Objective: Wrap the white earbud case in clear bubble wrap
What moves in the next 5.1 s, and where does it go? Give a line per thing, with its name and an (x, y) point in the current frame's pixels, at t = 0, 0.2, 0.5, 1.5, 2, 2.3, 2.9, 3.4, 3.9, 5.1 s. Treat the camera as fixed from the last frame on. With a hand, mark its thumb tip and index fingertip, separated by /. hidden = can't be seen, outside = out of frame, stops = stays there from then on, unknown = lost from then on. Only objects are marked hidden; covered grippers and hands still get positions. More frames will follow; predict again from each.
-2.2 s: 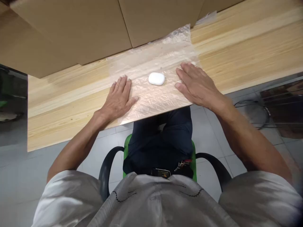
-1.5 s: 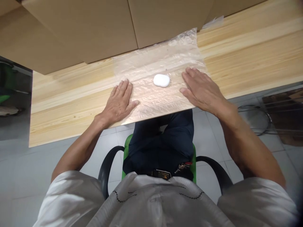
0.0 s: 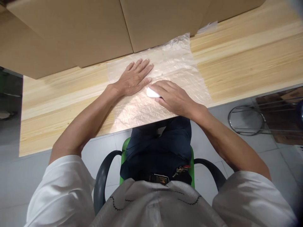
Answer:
left hand: (154, 80)/(153, 65) (152, 77)/(152, 62) (149, 72)/(148, 59) (148, 72)/(148, 61) (140, 70)/(140, 59) (130, 73)/(128, 61) (126, 75)/(121, 62) (121, 74)/(119, 62) (136, 102)/(136, 85) (129, 106)/(126, 87)
right hand: (156, 100)/(143, 87) (156, 100)/(144, 88) (149, 100)/(143, 83) (158, 64)/(160, 49) (168, 57)/(173, 43) (168, 55)/(175, 42) (176, 54)/(185, 43) (180, 52)/(189, 43) (169, 88)/(167, 74) (153, 98)/(147, 85)

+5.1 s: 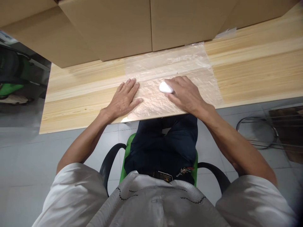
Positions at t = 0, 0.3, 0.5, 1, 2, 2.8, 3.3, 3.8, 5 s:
white earbud case: (167, 88) (180, 80) (192, 77) (197, 74) (148, 89) (145, 88) (145, 87) (146, 87) (147, 86)
clear bubble wrap sheet: (169, 82) (169, 82) (169, 82) (171, 82) (174, 84) (174, 82) (174, 82) (174, 82) (175, 80)
left hand: (142, 100)/(140, 83) (141, 99)/(140, 83) (141, 99)/(140, 84) (142, 106)/(144, 91) (142, 107)/(143, 95) (139, 104)/(143, 97) (140, 103)/(143, 95) (136, 112)/(140, 99) (134, 101)/(143, 96)
right hand: (166, 94)/(161, 82) (179, 87)/(175, 76) (189, 82)/(188, 74) (197, 82)/(193, 68) (143, 94)/(141, 81) (139, 91)/(142, 82) (137, 93)/(144, 82) (146, 89)/(150, 78) (152, 93)/(151, 81)

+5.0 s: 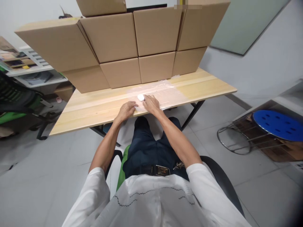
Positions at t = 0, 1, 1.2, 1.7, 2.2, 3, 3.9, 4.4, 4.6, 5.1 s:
white earbud case: (141, 97) (139, 101) (141, 102) (144, 100) (143, 100) (144, 101) (149, 103) (146, 102) stops
clear bubble wrap sheet: (157, 96) (158, 98) (159, 98) (159, 98) (159, 98) (160, 98) (166, 98) (166, 99) (165, 99) (162, 97)
left hand: (133, 109)/(138, 107) (135, 102)/(139, 100) (141, 102)/(143, 97) (144, 105)/(141, 93) (143, 102)/(141, 94) (144, 104)/(145, 97) (146, 102)/(147, 98) (147, 102)/(149, 99) (147, 103)/(150, 99) (144, 104)/(147, 98)
right hand: (144, 102)/(143, 97) (141, 103)/(138, 101) (143, 102)/(140, 101) (144, 93)/(142, 100) (147, 102)/(142, 94) (148, 103)/(144, 104) (150, 105)/(148, 106) (140, 103)/(140, 96) (137, 102)/(138, 98) (141, 101)/(139, 99)

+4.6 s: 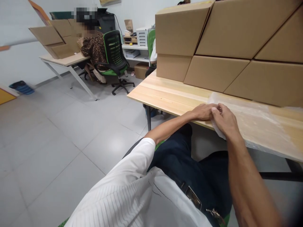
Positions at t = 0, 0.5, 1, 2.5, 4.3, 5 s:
white earbud case: (215, 110) (214, 111) (212, 109) (217, 115) (223, 116) (226, 116)
clear bubble wrap sheet: (249, 124) (246, 120) (245, 119) (245, 116) (241, 113) (243, 115)
left hand: (216, 114)/(222, 112) (212, 113)/(220, 109) (204, 109)/(214, 101) (210, 116)/(220, 117) (215, 117)/(215, 117) (219, 114)/(219, 113)
right hand: (210, 107)/(211, 103) (214, 108)/(210, 104) (213, 108)/(209, 107) (216, 120)/(218, 115) (219, 120)/(223, 124) (233, 121)/(239, 128)

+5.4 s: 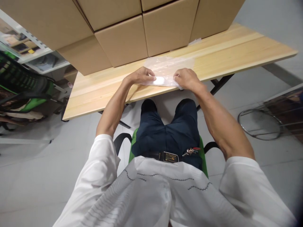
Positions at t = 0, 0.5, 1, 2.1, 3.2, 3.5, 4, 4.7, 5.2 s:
left hand: (154, 80)/(153, 80) (151, 79)/(151, 79) (146, 76)/(145, 74) (165, 79)/(165, 79) (165, 81)/(166, 80) stops
right hand: (173, 76)/(172, 79) (177, 76)/(175, 78) (179, 74)/(178, 78) (182, 85)/(179, 79) (158, 88)/(158, 75) (166, 88)/(168, 78) (188, 85)/(187, 85) (182, 83)/(186, 86) (188, 83)/(192, 85)

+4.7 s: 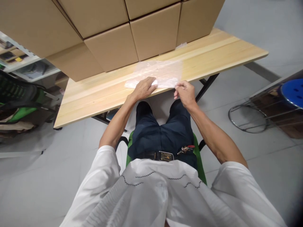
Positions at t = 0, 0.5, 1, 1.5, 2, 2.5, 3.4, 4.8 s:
white earbud case: (154, 83) (153, 83) (155, 85) (151, 84) (152, 84) (155, 81) (155, 81) (160, 81)
left hand: (155, 86)/(156, 80) (156, 86)/(157, 81) (158, 89)/(158, 81) (152, 90)/(155, 80) (152, 88)/(153, 87) (153, 81)/(150, 83) (140, 82)/(141, 82) (154, 86)/(159, 81)
right hand: (172, 84)/(175, 87) (177, 84)/(181, 86) (155, 89)/(151, 79) (154, 91)/(149, 82) (154, 88)/(151, 82) (155, 82)/(156, 78) (160, 77)/(159, 79) (166, 75)/(167, 76)

